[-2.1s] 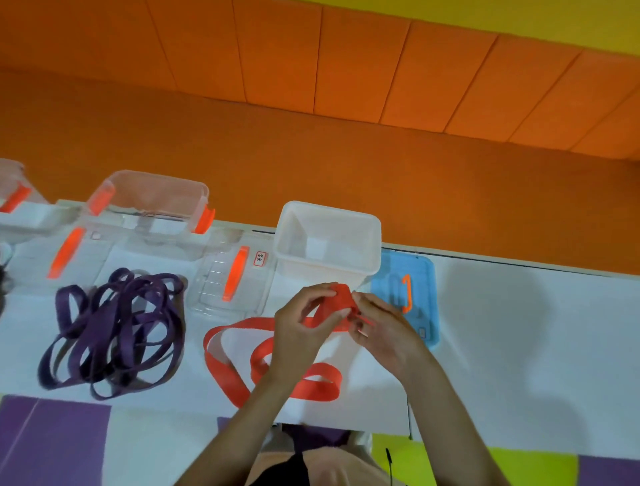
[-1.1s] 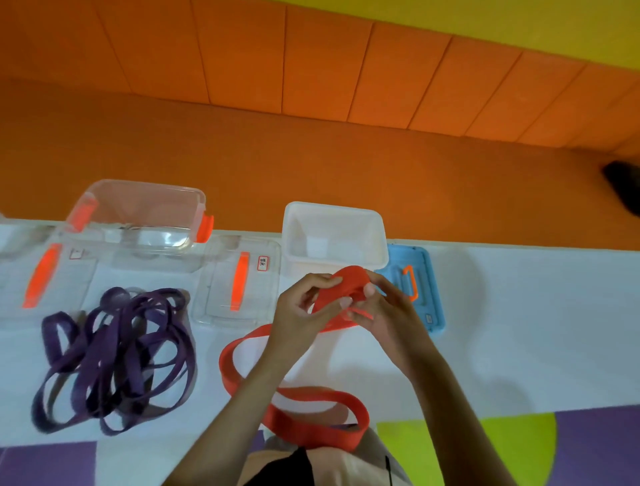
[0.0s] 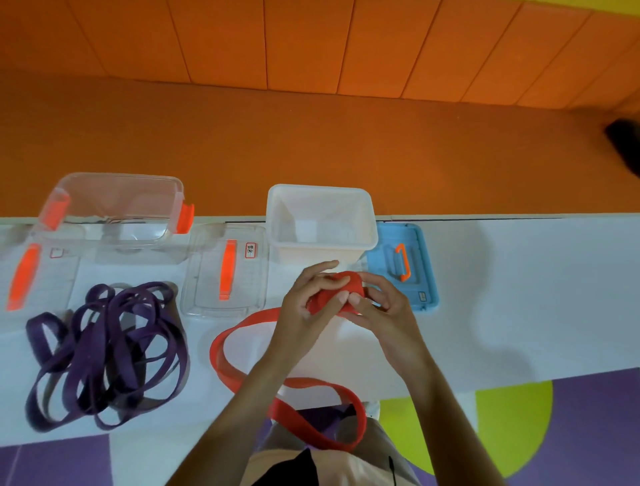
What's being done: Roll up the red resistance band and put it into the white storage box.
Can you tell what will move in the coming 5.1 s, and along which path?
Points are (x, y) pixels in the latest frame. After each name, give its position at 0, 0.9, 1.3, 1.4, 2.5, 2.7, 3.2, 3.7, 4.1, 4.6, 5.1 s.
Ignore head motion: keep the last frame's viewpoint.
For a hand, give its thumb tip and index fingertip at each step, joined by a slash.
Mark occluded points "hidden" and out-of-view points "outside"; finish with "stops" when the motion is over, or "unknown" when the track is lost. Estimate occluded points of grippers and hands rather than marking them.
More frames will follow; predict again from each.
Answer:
red resistance band: (338, 291) (403, 289) (416, 285) (411, 290) (376, 300) (372, 309) (377, 290) (375, 299) (373, 289) (365, 294) (368, 299)
left hand: (343, 292)/(346, 278) (410, 296)/(409, 274) (420, 291)/(420, 262) (418, 292)/(419, 264) (379, 315)/(365, 273) (375, 319)/(374, 290) (375, 301)/(365, 268) (372, 307)/(372, 273) (375, 300)/(368, 274) (368, 298)/(351, 253) (367, 301)/(347, 261)
right hand: (350, 292)/(353, 275) (417, 302)/(408, 270) (431, 295)/(411, 275) (422, 303)/(409, 277) (386, 315)/(376, 295) (382, 326)/(383, 289) (387, 303)/(381, 273) (384, 307)/(382, 276) (383, 303)/(378, 269) (392, 300)/(376, 275) (383, 309)/(373, 289)

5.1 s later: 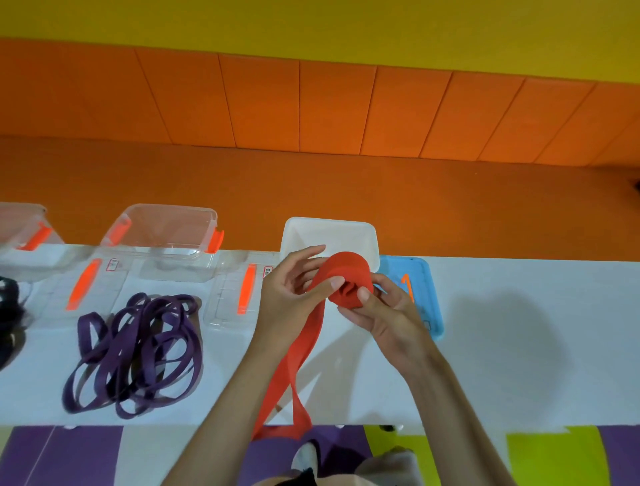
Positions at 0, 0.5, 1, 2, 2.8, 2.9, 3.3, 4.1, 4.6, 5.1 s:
red resistance band: (344, 279) (350, 273) (352, 264) (344, 276) (341, 249) (342, 243) (345, 248) (348, 258) stops
left hand: (340, 276)/(327, 247) (340, 283)/(332, 249) (345, 255)/(336, 235) (338, 276)/(329, 254) (324, 251)/(316, 220) (325, 244)/(313, 214) (328, 245)/(324, 221) (340, 266)/(330, 228) (335, 270)/(330, 240) (336, 257)/(333, 233)
right hand: (356, 288)/(351, 276) (363, 270)/(358, 259) (356, 269)/(353, 255) (360, 274)/(361, 255) (361, 255)/(357, 243) (360, 253)/(356, 240) (364, 235)/(359, 228) (369, 242)/(370, 232) (364, 251)/(376, 229) (360, 251)/(382, 246)

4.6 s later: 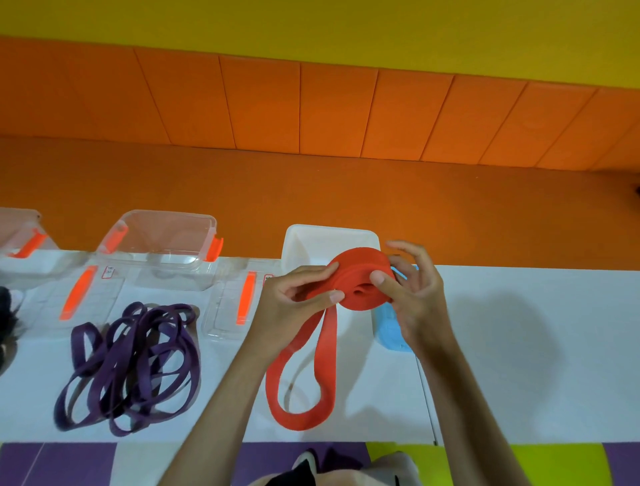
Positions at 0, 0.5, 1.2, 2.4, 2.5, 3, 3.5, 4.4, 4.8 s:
red resistance band: (357, 280) (356, 279) (352, 273) (341, 269) (341, 272) (344, 271) (360, 277) (389, 296) (365, 305)
left hand: (341, 290)/(336, 258) (342, 277)/(339, 250) (337, 271)/(333, 240) (331, 262)/(329, 239) (333, 264)/(332, 243) (306, 312)/(284, 300) (309, 344)/(303, 346) (267, 345)/(278, 349) (306, 298)/(312, 286)
right hand: (372, 270)/(384, 247) (367, 271)/(390, 265) (361, 261)/(372, 249) (346, 260)/(366, 250) (346, 259)/(357, 235) (358, 251)/(363, 239) (379, 258)/(383, 248) (406, 278)/(409, 270) (366, 292)/(374, 277)

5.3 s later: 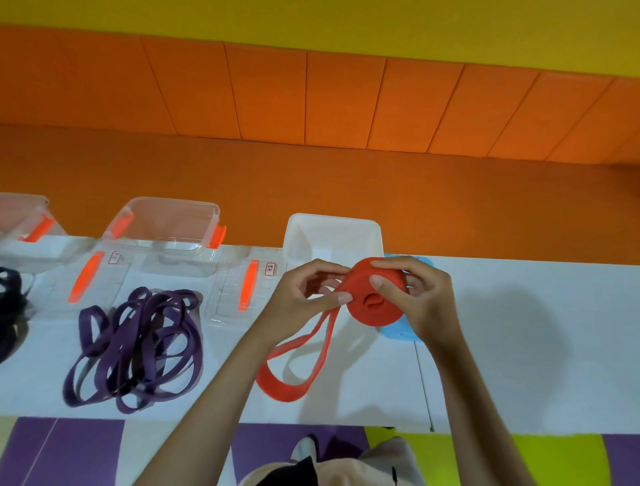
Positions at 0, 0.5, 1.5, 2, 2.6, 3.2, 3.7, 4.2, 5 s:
red resistance band: (370, 294) (360, 286) (335, 285) (335, 288) (329, 296) (330, 310) (343, 310) (349, 311) (403, 281)
left hand: (351, 289)/(348, 265) (343, 292)/(339, 258) (323, 283)/(315, 254) (321, 280)/(321, 255) (322, 298)/(312, 274) (320, 302)/(312, 277) (332, 306)/(323, 279) (342, 294)/(335, 276) (377, 272)/(361, 267)
right hand: (373, 280)/(377, 259) (362, 268)/(370, 251) (347, 281)/(362, 271) (346, 280)/(351, 253) (337, 285)/(337, 251) (340, 304)/(354, 279) (346, 297)/(362, 272) (359, 300)/(369, 279) (422, 275)/(431, 275)

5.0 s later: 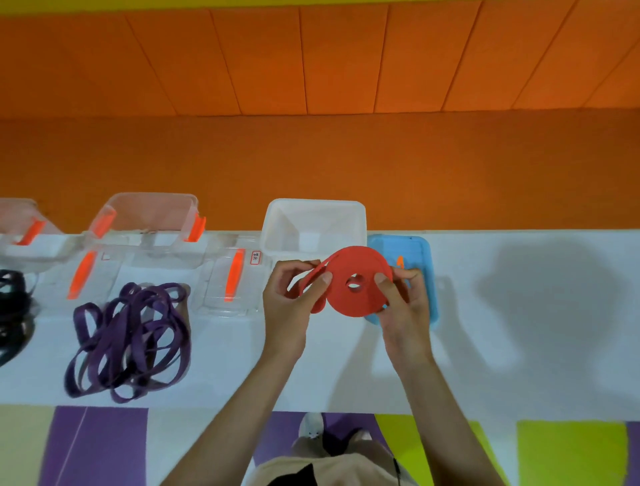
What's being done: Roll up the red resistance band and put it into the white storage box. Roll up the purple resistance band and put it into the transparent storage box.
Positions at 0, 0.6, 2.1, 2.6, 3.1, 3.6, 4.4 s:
red resistance band: (355, 282) (367, 301) (318, 242) stops
left hand: (327, 273)/(312, 266) (337, 295)/(318, 286) (313, 231)/(306, 231) (310, 234)/(305, 230) (278, 243)/(286, 235) (190, 347)/(199, 339) (104, 349)/(103, 330)
right hand: (375, 275)/(387, 274) (382, 282)/(383, 272) (326, 240)/(351, 237) (326, 242)/(347, 239) (316, 249)/(320, 242) (256, 328)/(259, 314) (135, 348)/(141, 341)

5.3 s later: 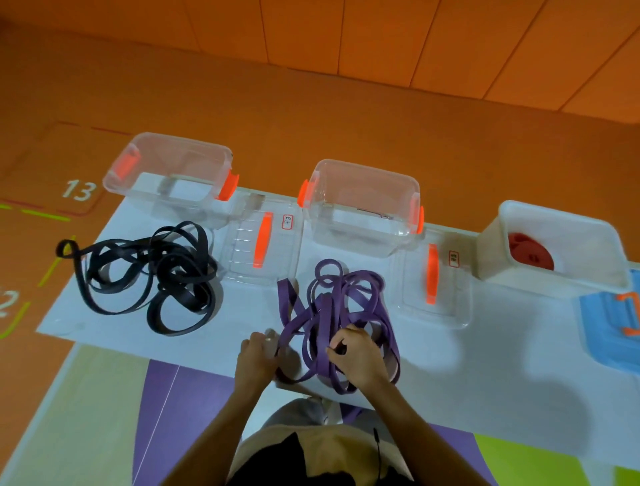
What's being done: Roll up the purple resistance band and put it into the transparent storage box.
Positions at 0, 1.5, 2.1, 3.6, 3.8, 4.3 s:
purple resistance band: (335, 323) (346, 314) (346, 308) (345, 312) stops
left hand: (279, 347)/(268, 343) (278, 341)/(273, 315) (287, 270)/(281, 272) (269, 270)/(268, 283) (269, 275)/(274, 284) (268, 286)/(272, 295)
right hand: (329, 346)/(334, 349) (363, 278)/(367, 273) (380, 262)/(399, 240) (378, 279)/(373, 267) (388, 276)/(384, 279) (382, 298)/(380, 286)

